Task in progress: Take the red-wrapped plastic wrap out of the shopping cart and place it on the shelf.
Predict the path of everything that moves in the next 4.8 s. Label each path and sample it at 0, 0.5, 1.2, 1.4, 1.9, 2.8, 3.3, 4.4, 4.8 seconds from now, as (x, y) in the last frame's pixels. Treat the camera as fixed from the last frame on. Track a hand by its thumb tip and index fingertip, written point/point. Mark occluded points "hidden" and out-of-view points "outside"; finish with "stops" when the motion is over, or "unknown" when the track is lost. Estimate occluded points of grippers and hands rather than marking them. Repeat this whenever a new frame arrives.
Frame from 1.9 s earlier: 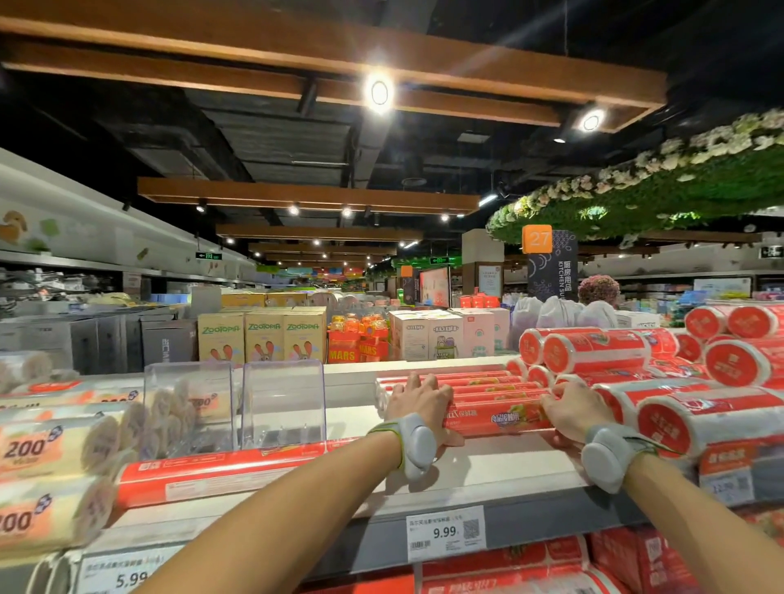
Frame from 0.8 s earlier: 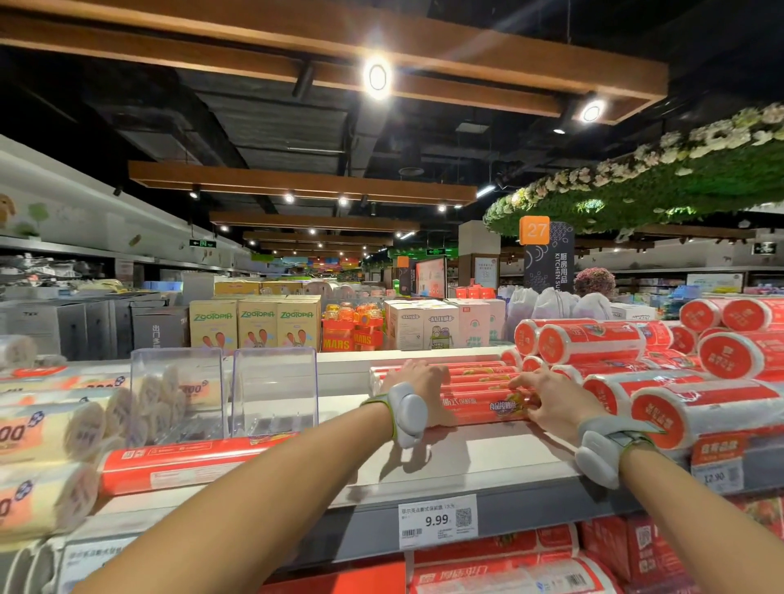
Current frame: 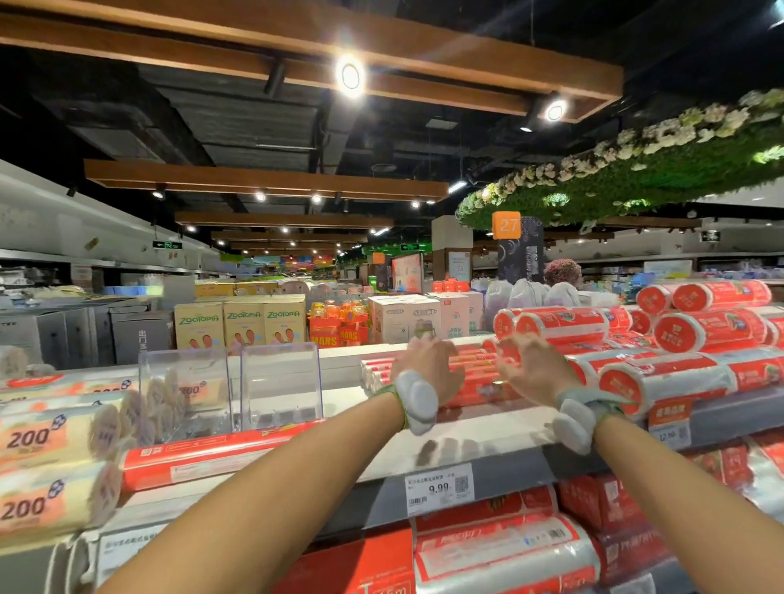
left hand: (464, 362)/(459, 350) (599, 467)/(604, 470) unknown
right hand: (494, 358)/(493, 341) (621, 469)/(603, 459) unknown

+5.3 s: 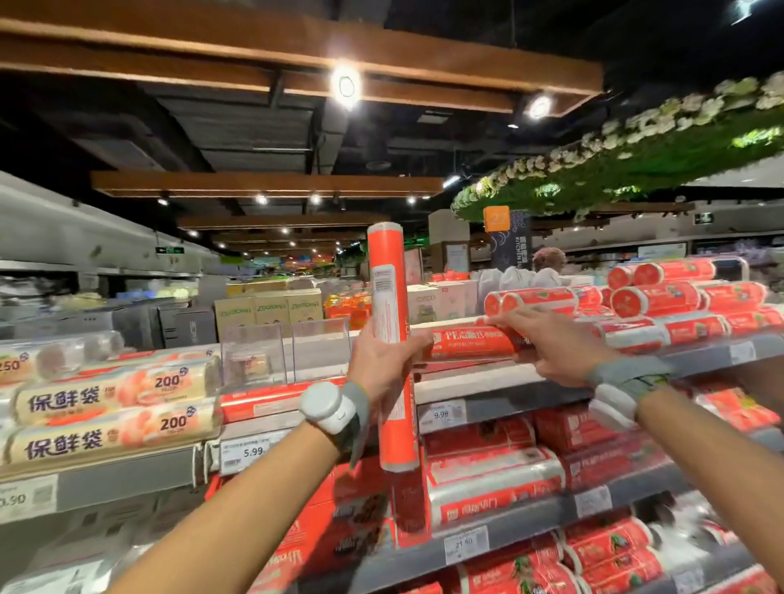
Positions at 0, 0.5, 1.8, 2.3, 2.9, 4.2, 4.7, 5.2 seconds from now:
red plastic wrap roll: (478, 340) (457, 357) (458, 359) (477, 348) stops
red plastic wrap roll: (392, 347) (384, 293) (404, 293) (433, 314) (476, 323) (485, 366) stops
left hand: (429, 340)/(407, 322) (418, 289)/(391, 275) (433, 288)/(408, 275) (449, 319)/(439, 295) (453, 343)/(429, 331) (464, 374)/(451, 352) (463, 373)/(448, 358) (464, 372)/(456, 352)
right hand: (520, 356)/(485, 317) (486, 360)/(457, 342) (477, 363)/(457, 343) (474, 269)/(469, 281) (520, 303)/(518, 309) (531, 345)/(526, 343) (527, 352)/(516, 340) (529, 355)/(517, 338)

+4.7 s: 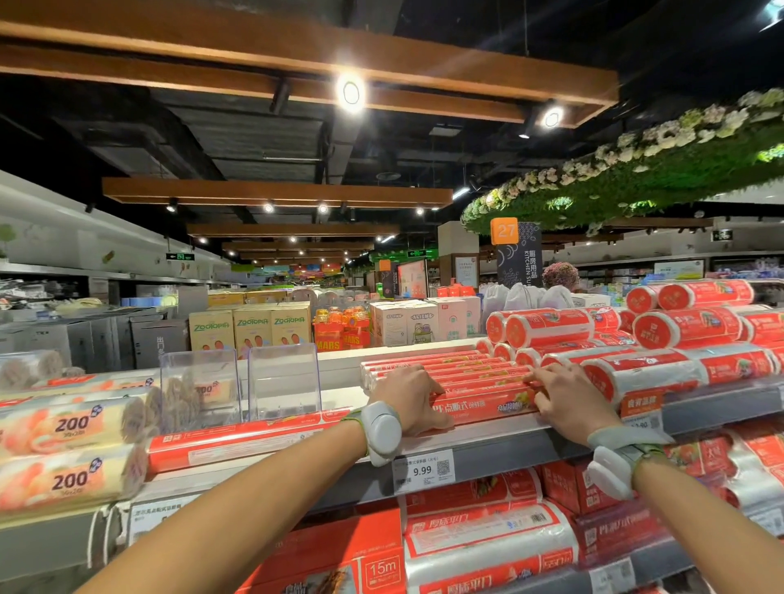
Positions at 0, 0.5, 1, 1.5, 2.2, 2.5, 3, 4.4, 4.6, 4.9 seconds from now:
red plastic wrap roll: (479, 404) (481, 406) (479, 406) (457, 401) stops
left hand: (456, 417)/(439, 396) (457, 416)/(449, 389) (459, 413)/(444, 397) (528, 434)/(528, 411) unknown
right hand: (537, 392)/(525, 375) (540, 396)/(525, 373) (530, 392)/(526, 368) (541, 489)/(536, 463) unknown

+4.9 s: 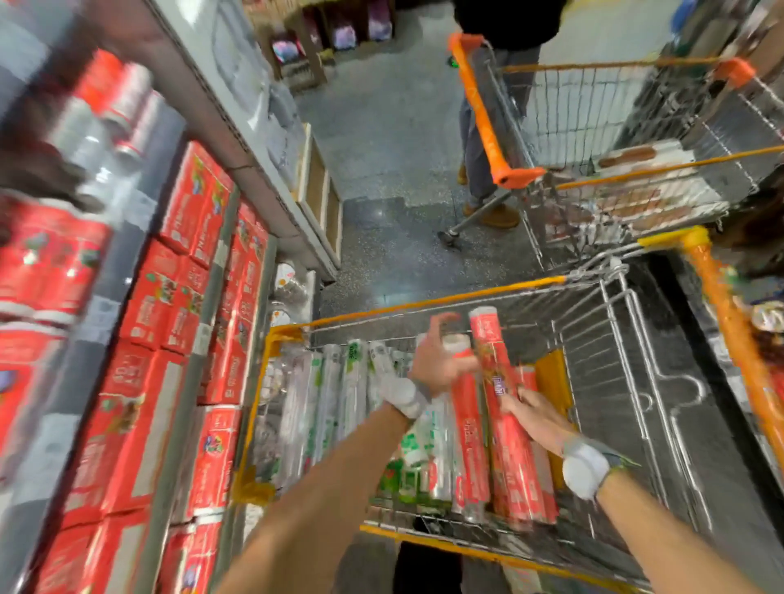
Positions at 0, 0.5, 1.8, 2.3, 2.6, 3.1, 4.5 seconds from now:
red plastic wrap roll: (506, 414) (378, 410) hidden hidden hidden hidden hidden
red plastic wrap roll: (467, 423) (315, 525) hidden hidden hidden hidden hidden
left hand: (482, 366)/(460, 322) (282, 441)/(224, 392) unknown
right hand: (495, 399)/(499, 412) (353, 427)/(360, 419) unknown

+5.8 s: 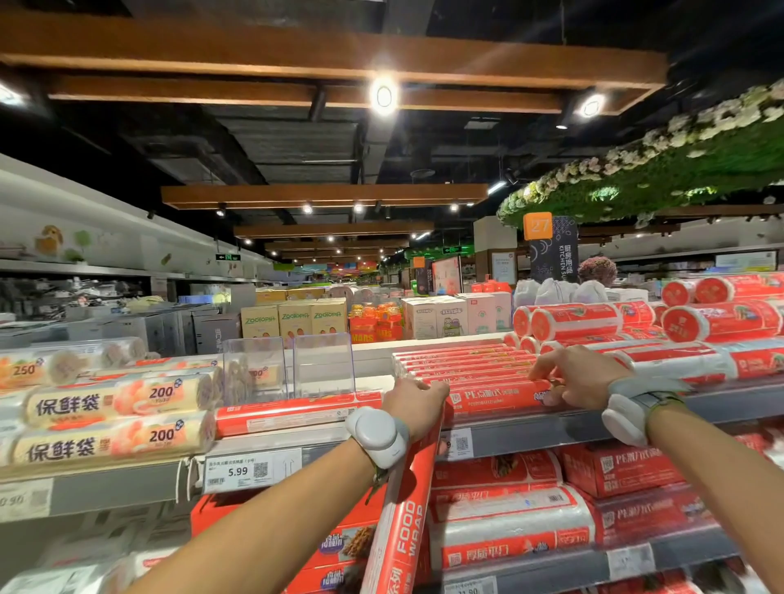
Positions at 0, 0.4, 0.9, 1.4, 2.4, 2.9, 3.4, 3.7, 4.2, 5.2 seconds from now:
red plastic wrap roll: (407, 508) (403, 508) (408, 436) (453, 316) (477, 309) (464, 331) (466, 349) stops
left hand: (445, 384)/(440, 414) (436, 385)/(435, 413) (418, 260)/(427, 297) (442, 281)/(415, 281) (406, 336)/(402, 305) (405, 353)/(414, 324) (413, 349)/(422, 343) (420, 352)/(416, 348) (422, 356)/(414, 343) (501, 315)/(507, 310)
right hand: (544, 400)/(529, 379) (543, 403)/(528, 379) (410, 350)/(406, 373) (461, 278)/(457, 299) (522, 294)/(509, 300) (506, 311)/(516, 317) (508, 338)/(509, 331) (504, 335)/(515, 339) (493, 346)/(486, 338) (511, 336)/(507, 324)

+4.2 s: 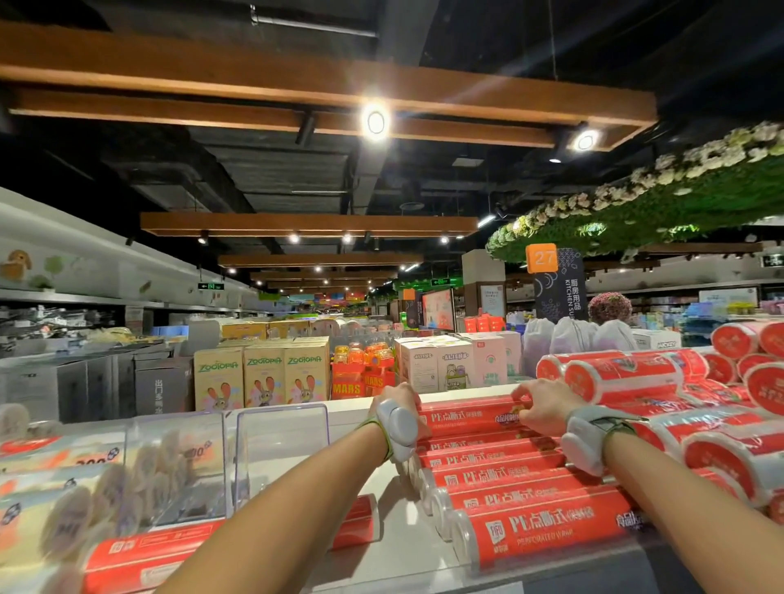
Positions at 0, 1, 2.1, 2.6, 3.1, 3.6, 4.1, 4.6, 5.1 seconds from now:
left hand: (426, 425)/(414, 404) (578, 393)/(584, 382) unknown
right hand: (522, 411)/(510, 398) (584, 421)/(574, 400) unknown

